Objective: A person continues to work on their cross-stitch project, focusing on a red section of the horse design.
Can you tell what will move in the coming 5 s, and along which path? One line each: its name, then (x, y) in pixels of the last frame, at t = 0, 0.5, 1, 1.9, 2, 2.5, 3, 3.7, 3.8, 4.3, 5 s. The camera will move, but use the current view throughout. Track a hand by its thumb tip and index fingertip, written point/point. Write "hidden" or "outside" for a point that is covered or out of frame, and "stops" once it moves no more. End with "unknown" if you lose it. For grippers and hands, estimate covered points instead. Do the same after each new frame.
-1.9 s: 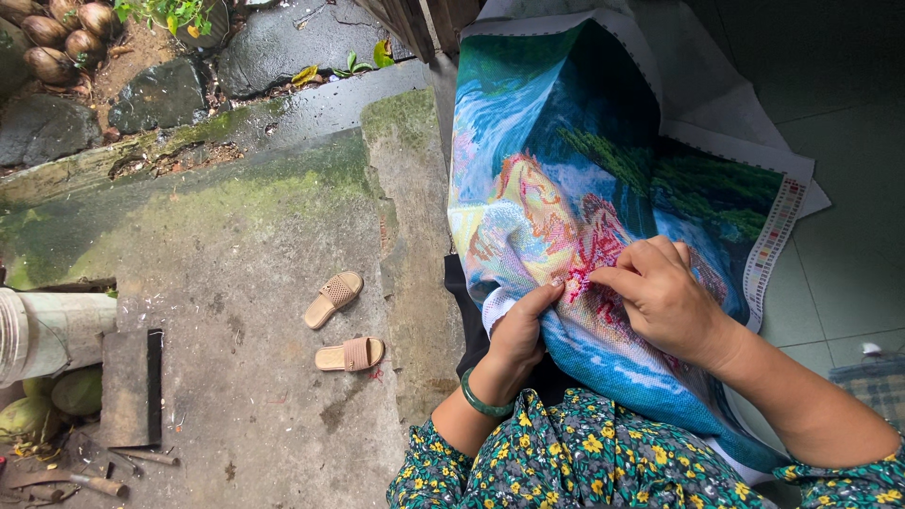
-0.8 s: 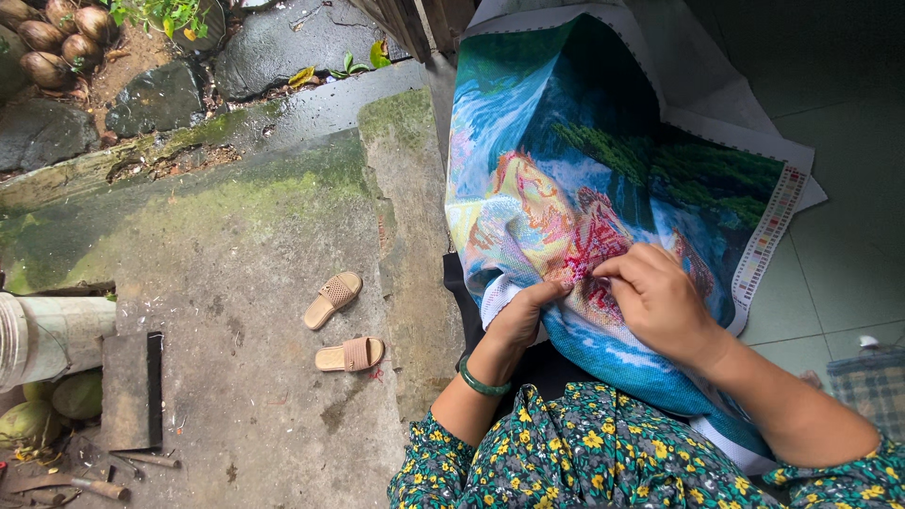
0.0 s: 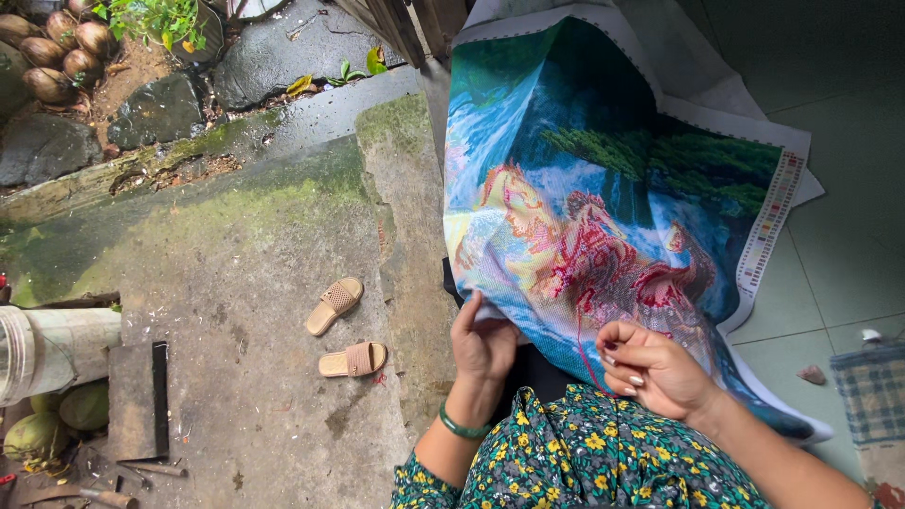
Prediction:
horse-pattern cross-stitch canvas: (601, 202) (602, 209) (592, 206) (579, 176) (581, 175) (598, 185) stops
needle with red thread: (590, 355) (587, 363) (590, 357) (804, 340) (788, 348) (592, 296) (592, 283) stops
left hand: (480, 293)/(489, 282) (523, 300)/(537, 281) (522, 282)/(538, 268) (546, 234)/(572, 213) (545, 232)/(568, 211) (573, 248)/(592, 242) (576, 245)/(600, 243) (573, 243)/(598, 239) (573, 243)/(598, 237) (570, 244)/(595, 239) (575, 250)/(595, 243)
right hand: (606, 352)/(602, 348) (604, 374)/(597, 371) (602, 376)/(596, 378) (863, 391)/(876, 382) (842, 381)/(828, 368) (601, 303)/(600, 295) (601, 290)/(601, 282) stops

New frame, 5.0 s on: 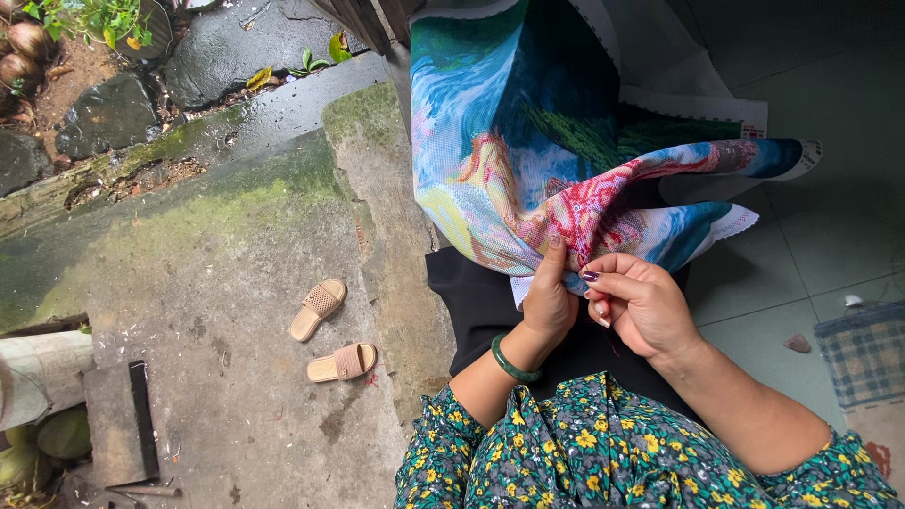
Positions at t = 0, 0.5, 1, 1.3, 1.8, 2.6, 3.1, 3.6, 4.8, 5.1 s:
needle with red thread: (578, 273) (579, 272) (585, 263) (578, 270) (578, 270) (579, 269) (581, 265) (592, 253) (775, 212) (618, 286)
left hand: (557, 239)/(577, 230) (558, 242)/(579, 237) (563, 247)/(579, 245) (553, 249)/(570, 249) (555, 258)/(565, 254) (562, 259)/(567, 252) (566, 262)/(575, 271) (577, 265)/(587, 268) (579, 267)/(588, 255) (581, 274)/(588, 275)
right hand: (590, 281)/(588, 272) (590, 277)/(587, 269) (594, 260)/(595, 259) (583, 271)/(584, 264) (579, 269)/(581, 262) (582, 269)/(583, 269) (590, 260)/(615, 246) (600, 250)/(598, 259) (879, 180)/(866, 202) (631, 280)/(621, 280)

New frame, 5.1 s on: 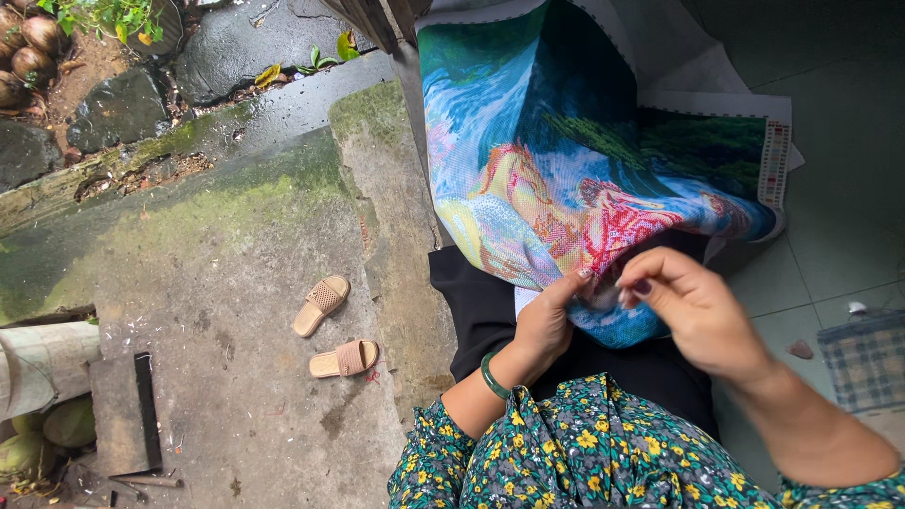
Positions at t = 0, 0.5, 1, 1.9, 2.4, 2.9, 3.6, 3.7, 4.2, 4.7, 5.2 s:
needle with red thread: (621, 288) (688, 374) (595, 300) (596, 292) (597, 291) (599, 284) stops
left hand: (584, 276)/(591, 278) (576, 258)/(578, 245) (584, 284)/(589, 288) (589, 285)/(595, 289) (596, 283)/(600, 288) (582, 279)/(591, 275) (587, 272)/(594, 263) (586, 273)/(594, 264) (579, 264)/(592, 257) (579, 256)/(587, 263) (579, 265)/(585, 270)
right hand: (634, 283)/(624, 282) (710, 363)/(703, 362) (612, 304)/(604, 294) (606, 299)/(602, 289) (609, 298)/(604, 289) (609, 292)/(603, 283) (608, 294)/(603, 285) (609, 293)/(603, 285) (603, 291)/(603, 285) (596, 283)/(596, 280) (598, 281)/(599, 279)

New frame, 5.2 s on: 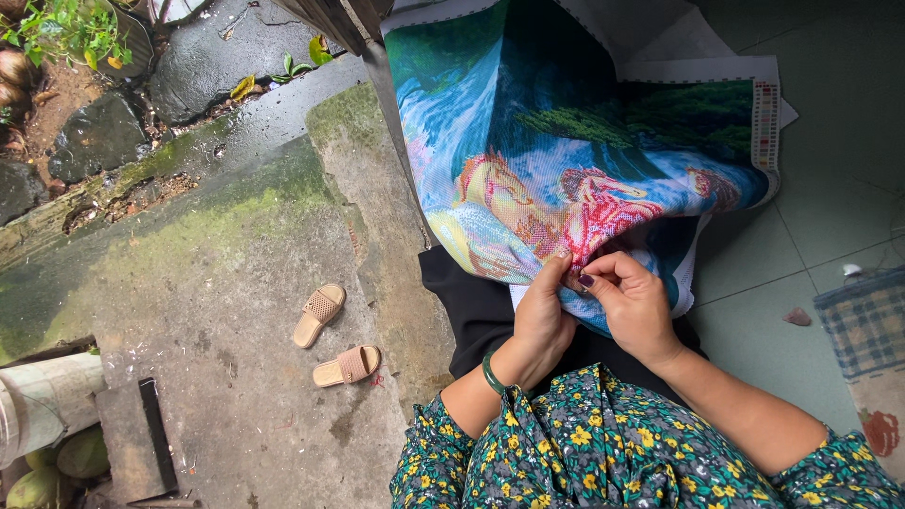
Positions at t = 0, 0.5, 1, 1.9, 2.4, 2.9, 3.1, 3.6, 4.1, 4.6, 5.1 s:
needle with red thread: (578, 274) (578, 275) (580, 274) (686, 246) (799, 191) (702, 292) (658, 338) (568, 317) (626, 272) (582, 278) (576, 276)
left hand: (565, 256)/(572, 261) (567, 258)/(575, 260) (570, 258)/(577, 259) (567, 261)/(571, 241) (573, 260)/(585, 244) (560, 258)/(566, 245) (554, 253)/(562, 236) (554, 247)/(557, 291) (565, 258)/(571, 254) (564, 260)/(569, 255) (566, 262)/(574, 262)
right hand: (583, 273)/(584, 271) (585, 274)/(584, 274) (589, 273)/(590, 272) (826, 195)/(804, 189) outside/(887, 184) (641, 363)/(625, 294) (628, 422)/(582, 378) (598, 379)/(559, 325) (647, 288)/(636, 272) (592, 278)/(588, 265) (582, 282)/(580, 266)

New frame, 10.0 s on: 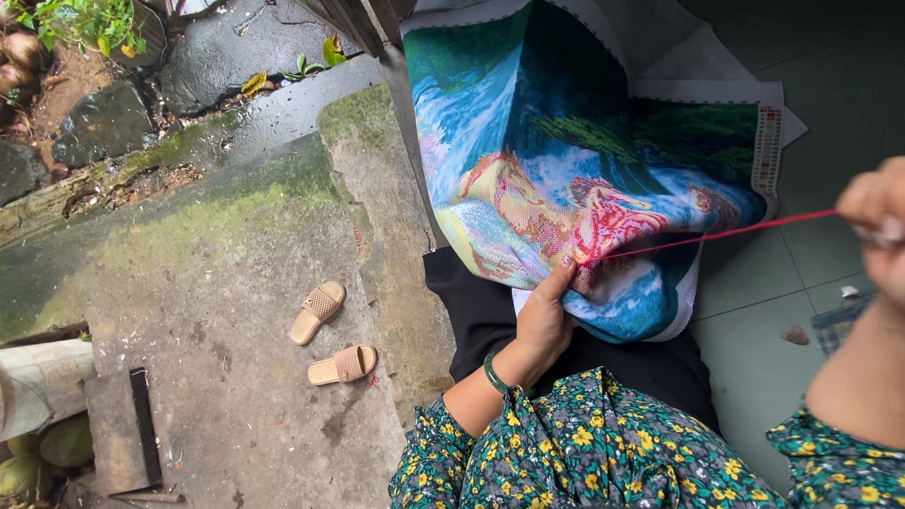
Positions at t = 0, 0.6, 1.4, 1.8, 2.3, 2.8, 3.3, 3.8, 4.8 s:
needle with red thread: (778, 222) (685, 248) (585, 276) (582, 279) (582, 279) (582, 279) (581, 274) (580, 277) (587, 271)
left hand: (570, 263)/(578, 248) (573, 264)/(584, 246) (581, 261)/(582, 255) (579, 262)/(588, 262) (577, 262)/(589, 265) (580, 262)/(591, 265) (570, 245)/(587, 251) (568, 258)/(576, 263) (570, 262)/(578, 263)
right hand: (901, 188)/(872, 224) (618, 392)/(593, 345) (601, 273)/(595, 269) (594, 286)/(587, 275) (591, 284)/(587, 272) (591, 285)/(587, 273) (588, 275)/(589, 268) (585, 276)/(586, 273) (595, 269)/(613, 263)

